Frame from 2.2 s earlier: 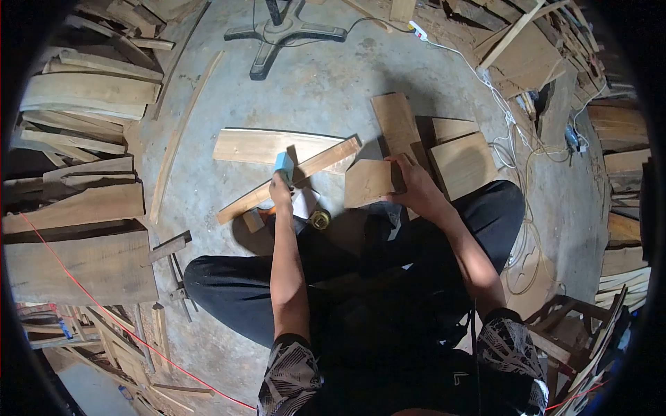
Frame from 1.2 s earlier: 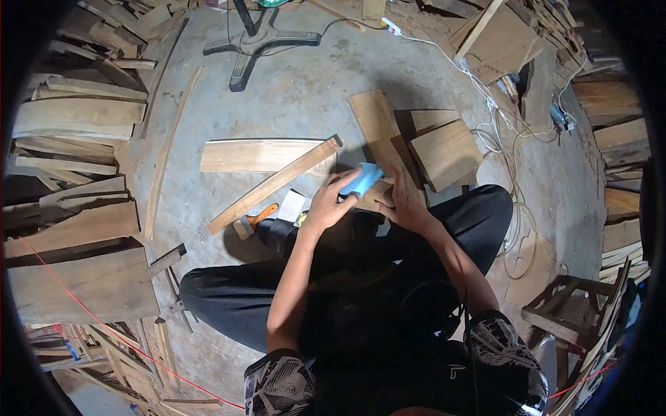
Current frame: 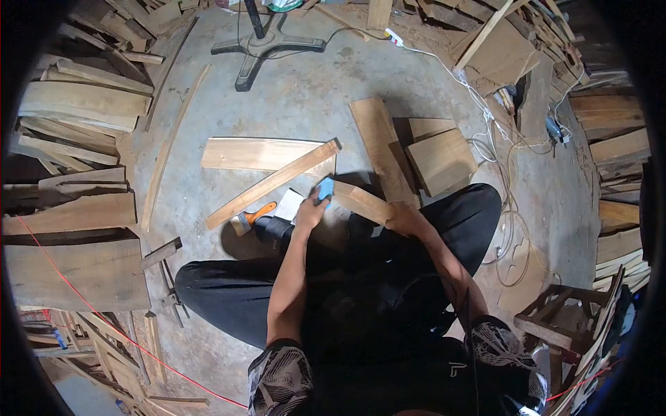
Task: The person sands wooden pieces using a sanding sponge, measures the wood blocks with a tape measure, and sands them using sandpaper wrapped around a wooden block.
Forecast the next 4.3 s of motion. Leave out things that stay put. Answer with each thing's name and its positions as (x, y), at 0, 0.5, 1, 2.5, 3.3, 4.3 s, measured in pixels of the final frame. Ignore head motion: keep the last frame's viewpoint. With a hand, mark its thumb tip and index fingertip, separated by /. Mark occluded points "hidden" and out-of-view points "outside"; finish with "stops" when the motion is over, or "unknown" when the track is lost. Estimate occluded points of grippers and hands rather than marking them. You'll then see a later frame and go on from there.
blue sanding sponge: (325, 189) (353, 177) (300, 151) (261, 214) (232, 240) (232, 240)
angled wooden block: (362, 203) (347, 171) (349, 176) (358, 211) (354, 209) (341, 208)
yellow tape measure: (302, 218) (302, 218) (302, 218) (302, 218) (304, 217) (277, 211)
left hand: (330, 199)/(319, 189) (350, 201)/(348, 174) (310, 170)/(291, 151) (272, 220)/(253, 215) (313, 226)/(292, 207) (272, 212)/(286, 201)
right hand: (383, 228)/(388, 211) (382, 205)/(376, 190) (382, 212)/(377, 193) (378, 218)/(375, 212) (365, 202)/(367, 190) (329, 222)/(331, 205)

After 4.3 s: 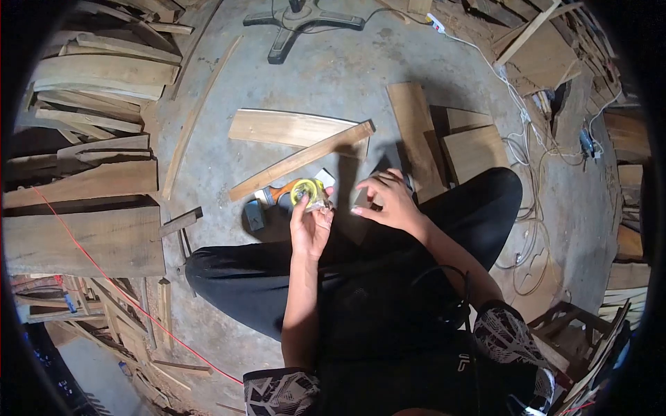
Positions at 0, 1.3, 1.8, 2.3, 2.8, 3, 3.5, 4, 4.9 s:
angled wooden block: (373, 196) (380, 180) (372, 183) (383, 177) (368, 195) (365, 195) (367, 196) (372, 190) (378, 169)
yellow tape measure: (306, 193) (345, 236) (347, 247) (353, 247) (347, 257) (346, 258) (349, 261) (349, 262) (389, 234)
left hand: (300, 193)/(316, 182) (343, 215)/(348, 213) (345, 219)/(357, 221) (343, 220)/(377, 221) (352, 232)/(379, 238) (352, 232)/(377, 237) (354, 235)/(380, 238) (356, 236)/(383, 244) (376, 217)/(402, 219)
right hand: (359, 209)/(362, 191) (362, 195)/(355, 188) (366, 193)/(360, 186) (366, 191)/(360, 184) (366, 192)/(357, 183) (365, 193)/(357, 184) (366, 190)/(359, 181) (370, 178)/(364, 170) (373, 165)/(371, 158)

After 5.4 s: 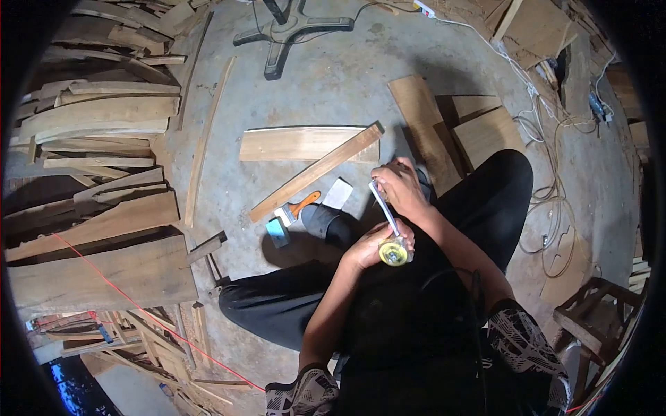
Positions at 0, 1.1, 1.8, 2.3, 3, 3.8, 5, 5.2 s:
angled wooden block: (383, 185) (387, 193) (386, 198) (378, 198) (382, 200) (386, 211) (412, 212) (412, 212)
yellow tape measure: (394, 252) (365, 246) (347, 231) (338, 230) (323, 217) (330, 224) (328, 256) (327, 255)
left hand: (391, 224)/(403, 234) (368, 235)/(372, 243) (353, 224)/(351, 225) (342, 226)/(337, 229) (335, 215)/(330, 211) (339, 223)/(336, 220) (351, 240)/(342, 248) (347, 238)/(335, 240)
right hand: (381, 178)/(375, 175) (390, 173)/(381, 176) (385, 187)/(377, 182) (379, 181)/(376, 181) (369, 217)/(377, 193) (376, 224)/(381, 208) (409, 227)/(409, 214) (406, 228)/(406, 212)

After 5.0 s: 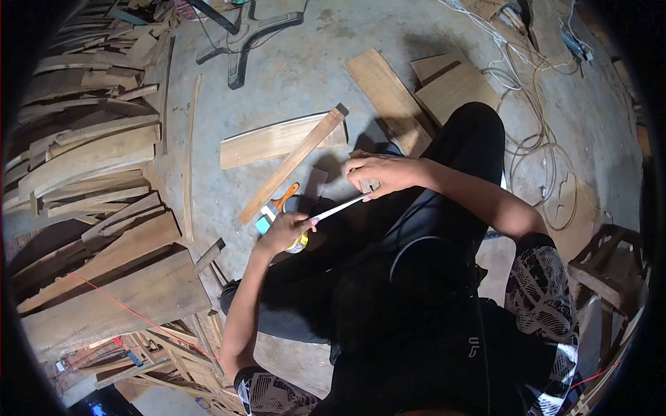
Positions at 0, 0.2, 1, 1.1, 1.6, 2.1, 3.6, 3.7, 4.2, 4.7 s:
angled wooden block: (368, 184) (368, 184) (331, 171) (322, 158) (328, 146) (323, 150) (327, 150) (327, 150) (324, 136) (328, 136)
yellow tape measure: (298, 241) (296, 240) (296, 250) (303, 253) (323, 238) (319, 240) (326, 237) (326, 236) (331, 230) (334, 224)
left hand: (317, 223)/(312, 232) (311, 221)/(303, 225) (292, 214)/(309, 227) (303, 218)/(318, 233) (325, 204)/(339, 221) (319, 206)/(335, 224) (323, 204)/(340, 219) (323, 203)/(340, 219) (324, 201)/(341, 208) (326, 199)/(341, 204)
right hand: (369, 200)/(364, 187) (366, 201)/(360, 186) (334, 180)/(333, 157) (324, 168)/(328, 145) (333, 158)/(318, 115) (326, 162)/(311, 137) (332, 158)/(323, 135) (332, 158)/(323, 135) (331, 151)/(327, 127) (334, 148)/(338, 123)

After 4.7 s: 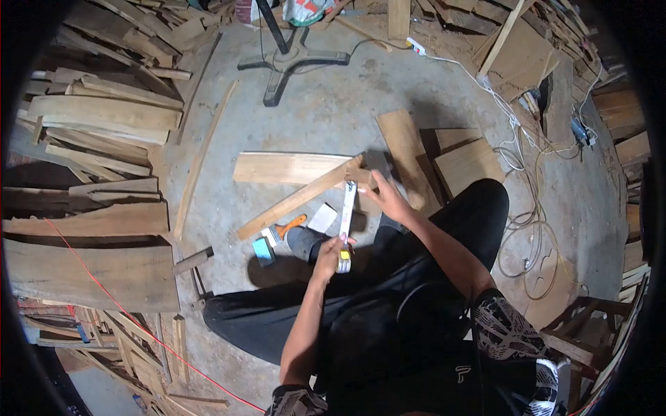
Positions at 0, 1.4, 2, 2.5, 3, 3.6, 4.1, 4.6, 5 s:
angled wooden block: (359, 179) (368, 210) (410, 189) (412, 196) (410, 198) (409, 198) (393, 200) (437, 182) (434, 186)
yellow tape measure: (343, 260) (354, 255) (320, 272) (317, 272) (316, 273) (321, 273) (329, 273) (342, 290) (344, 287)
left hand: (342, 236)/(354, 243) (348, 229)/(361, 236) (337, 252)/(343, 260) (335, 253)/(340, 262) (333, 253)/(337, 263) (337, 252)/(343, 256) (341, 252)/(348, 262) (364, 272)/(367, 286) (364, 269)/(368, 282)
right hand: (363, 190)/(371, 169) (367, 186)/(361, 169) (457, 132)/(457, 121) (458, 134)/(457, 124) (455, 136)/(454, 124) (448, 135)/(449, 123) (432, 146)/(436, 127) (502, 137)/(474, 134) (486, 138)/(451, 142)

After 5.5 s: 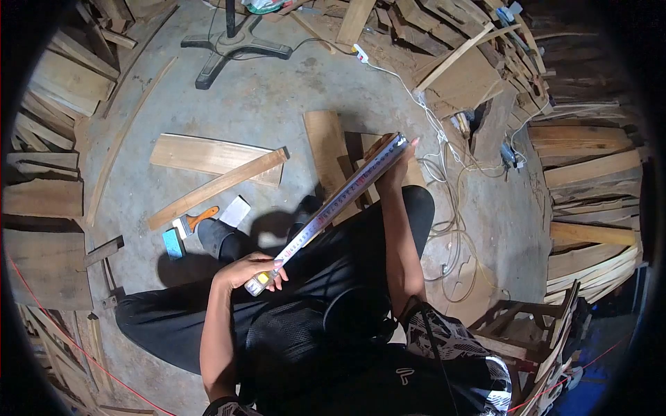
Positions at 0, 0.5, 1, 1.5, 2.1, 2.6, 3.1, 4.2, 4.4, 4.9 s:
angled wooden block: (357, 184) (350, 198) (345, 198) (323, 188) (309, 180) (311, 178) (314, 180) (317, 169) stops
yellow tape measure: (258, 283) (258, 277) (258, 276) (250, 275) (242, 262) (242, 260) (243, 264) (247, 278) (244, 278) (245, 271)
left hand: (281, 262)/(284, 278) (280, 255)/(282, 272) (279, 254)/(282, 271) (268, 252)/(273, 266) (244, 231)/(257, 244) (242, 230)/(254, 242) (247, 232)/(258, 247) (260, 253)/(265, 268) (257, 253)/(261, 269) (257, 248)/(260, 262)
right hand: (422, 142)/(383, 142) (412, 145)/(378, 141) (409, 144)/(379, 138) (379, 156)/(388, 148) (298, 181)/(319, 168) (312, 158)/(333, 158) (324, 145)/(326, 133) (347, 123)/(329, 126) (347, 120)/(331, 123) (318, 128)/(323, 124)

